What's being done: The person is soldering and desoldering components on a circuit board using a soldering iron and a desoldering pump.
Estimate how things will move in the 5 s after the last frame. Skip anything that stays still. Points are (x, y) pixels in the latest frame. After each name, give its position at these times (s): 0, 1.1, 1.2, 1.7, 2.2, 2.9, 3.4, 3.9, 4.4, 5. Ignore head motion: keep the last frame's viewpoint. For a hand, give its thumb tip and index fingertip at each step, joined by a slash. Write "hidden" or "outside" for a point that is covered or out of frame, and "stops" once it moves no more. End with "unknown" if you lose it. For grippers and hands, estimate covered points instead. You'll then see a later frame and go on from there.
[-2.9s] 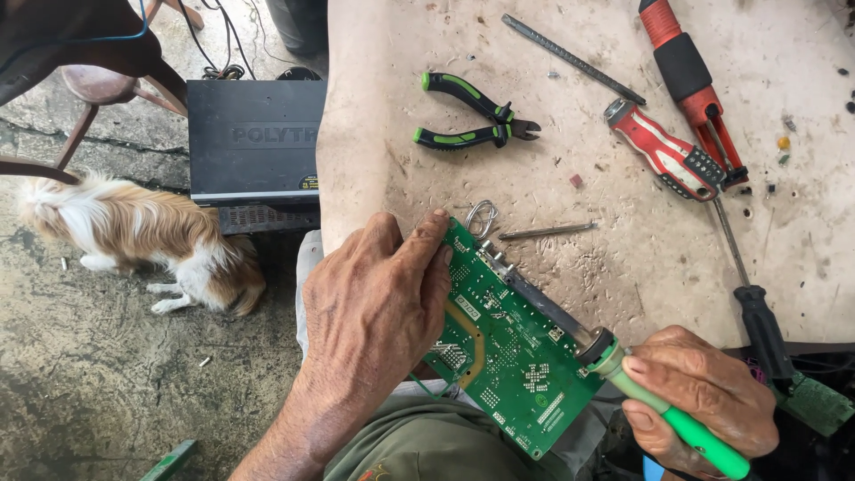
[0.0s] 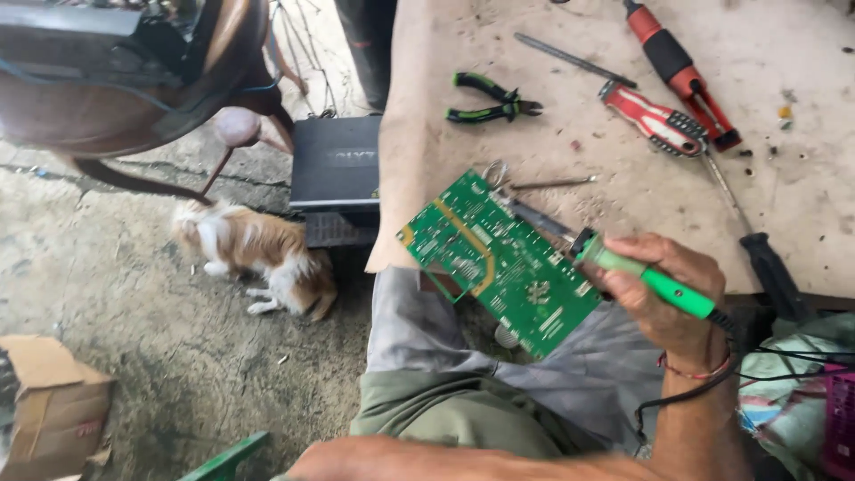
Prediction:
green soldering iron: (604, 257) (601, 271) (603, 273) (590, 278) (556, 274) (569, 275) (576, 282) (586, 284) (589, 291) (596, 290)
green circuit board: (502, 265) (502, 265) (502, 265) (496, 262) (480, 255) (505, 252) (508, 254) (495, 251) stops
right hand: (613, 274)/(615, 246) (600, 287)/(614, 261) (618, 288)/(616, 264) (600, 293)/(601, 266) (552, 303)/(559, 276) (559, 293)/(569, 271) (575, 307)/(580, 277) (594, 310)/(602, 273) (596, 312)/(607, 283) (608, 313)/(615, 278)

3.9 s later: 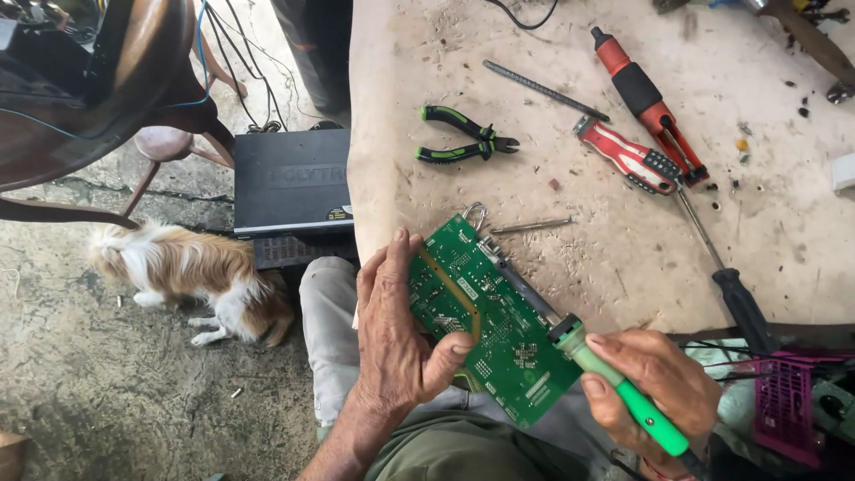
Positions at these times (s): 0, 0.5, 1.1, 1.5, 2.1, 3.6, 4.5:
left hand: (468, 343)/(400, 236) (439, 366)/(366, 251) (445, 345)/(371, 242) (447, 340)/(373, 241) (452, 341)/(375, 242) (466, 315)/(393, 231) (467, 297)/(403, 221)
right hand: (591, 378)/(598, 338) (592, 380)/(602, 347) (602, 376)/(607, 336) (607, 376)/(611, 336) (598, 376)/(604, 335) (592, 373)/(604, 356) (628, 424)/(588, 374)

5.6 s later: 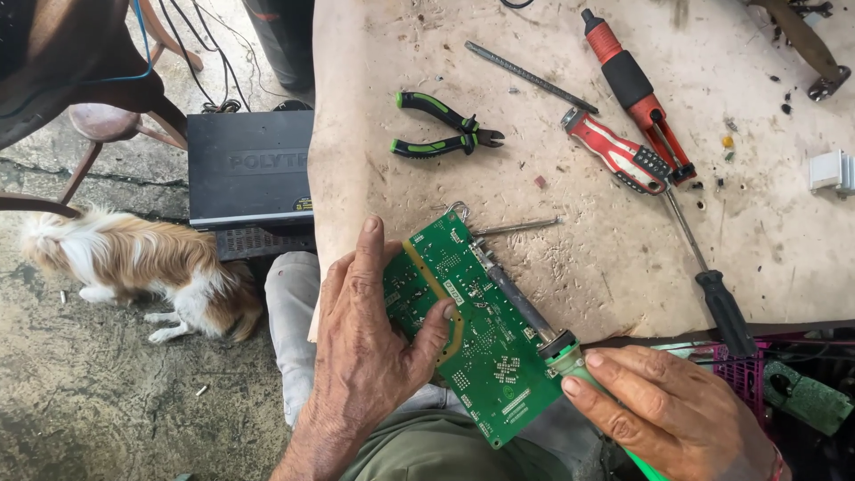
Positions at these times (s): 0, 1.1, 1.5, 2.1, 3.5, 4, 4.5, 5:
red and black desoldering pump: (636, 95) (636, 95) (636, 95) (636, 95) (636, 95) (636, 95) (677, 75) (447, 110)
left hand: (447, 305)/(369, 228) (448, 305)/(371, 226) (447, 305)/(371, 225) (449, 305)/(370, 224) (460, 296)/(393, 180) (703, 105)/(728, 91) (691, 59)/(723, 60) (493, 71)/(460, 13)
right hand: (614, 440)/(572, 388) (613, 426)/(575, 387) (572, 404)/(574, 379) (578, 395)/(591, 364) (574, 395)/(589, 355) (569, 398)/(596, 363) (572, 398)/(584, 365) (567, 401)/(582, 362)

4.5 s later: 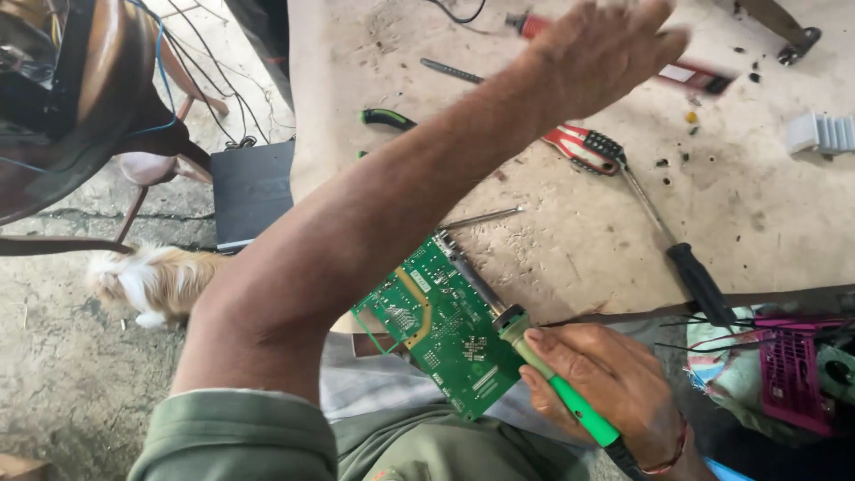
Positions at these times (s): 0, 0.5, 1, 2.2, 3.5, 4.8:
red and black desoldering pump: (621, 57) (315, 109) (318, 129) (307, 128) (360, 131) (270, 151)
left hand: (633, 41)/(662, 38) (312, 78)/(306, 39) (220, 89)/(372, 152) (275, 138)/(313, 96) (358, 149)/(378, 102) (127, 140)/(339, 183)

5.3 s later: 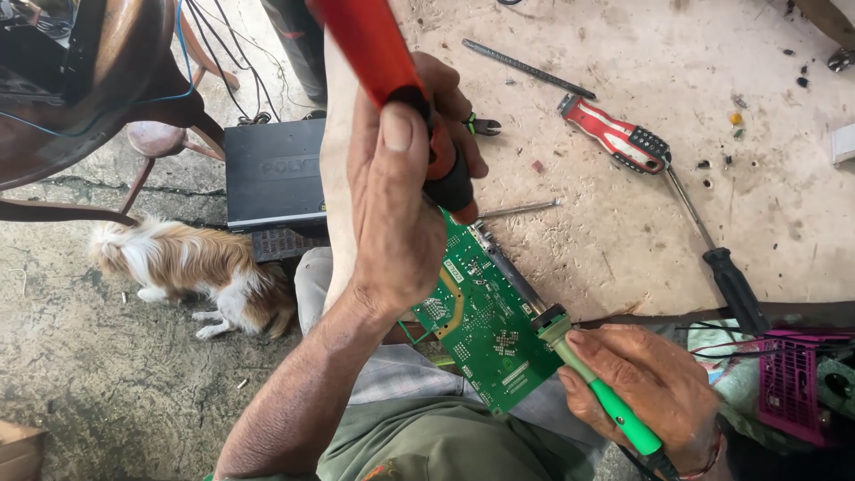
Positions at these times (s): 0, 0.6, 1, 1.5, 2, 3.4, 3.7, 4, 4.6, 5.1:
green soldering iron: (564, 342) (562, 341) (563, 341) (561, 339) (563, 340) (559, 339) (587, 352) (579, 356) (578, 349) (562, 344)
red and black desoldering pump: (417, 120) (420, 115) (431, 116) (461, 124) (457, 127) (458, 129) (370, 127) (294, 217) (396, 143) (366, 160)
left hand: (399, 116)/(445, 86) (409, 127)/(445, 95) (434, 128)/(459, 98) (475, 164)/(483, 104) (472, 154)/(477, 117) (472, 157)/(483, 140) (345, 103)/(393, 96) (95, 291)/(374, 228) (383, 150)/(358, 98) (372, 175)/(373, 139)
right hand: (565, 371)/(572, 335) (563, 373)/(570, 335) (564, 373)/(571, 335) (561, 374)/(568, 334) (563, 372)/(570, 335) (565, 370)/(569, 336) (586, 375)/(600, 346) (577, 380)/(589, 352) (582, 376)/(592, 345) (561, 373)/(571, 339)

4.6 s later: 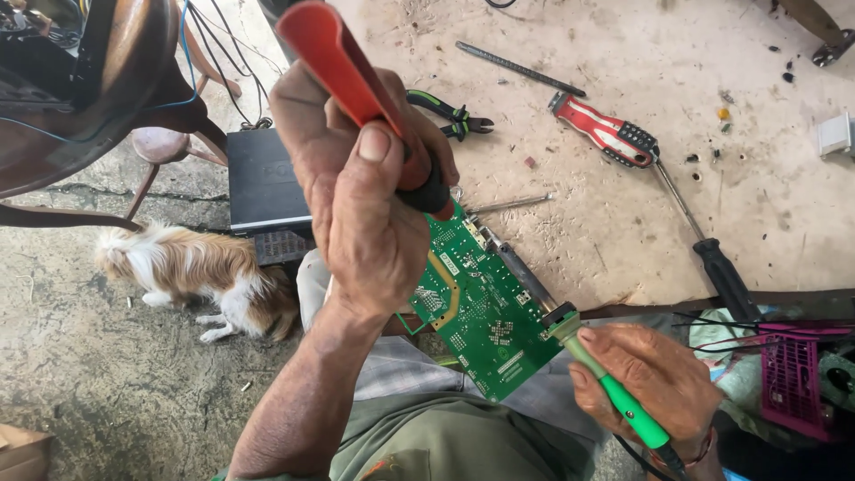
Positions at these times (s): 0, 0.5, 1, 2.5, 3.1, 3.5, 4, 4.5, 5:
green soldering iron: (572, 337) (556, 332) (561, 331) (550, 334) (551, 336) (551, 335) (550, 337) (547, 339) (554, 336)
red and black desoldering pump: (387, 131) (360, 149) (368, 145) (394, 143) stops
left hand: (374, 136)/(352, 91) (366, 162)/(367, 131) (375, 162)/(367, 117) (402, 159)/(399, 117) stops
right hand: (576, 363)/(585, 333) (556, 361)/(565, 327) (566, 355)/(574, 324) (552, 363)/(557, 330) (549, 367)/(556, 333) (550, 364)/(555, 333) (547, 370)/(553, 338) (549, 374)/(551, 340) (555, 370)/(562, 335)

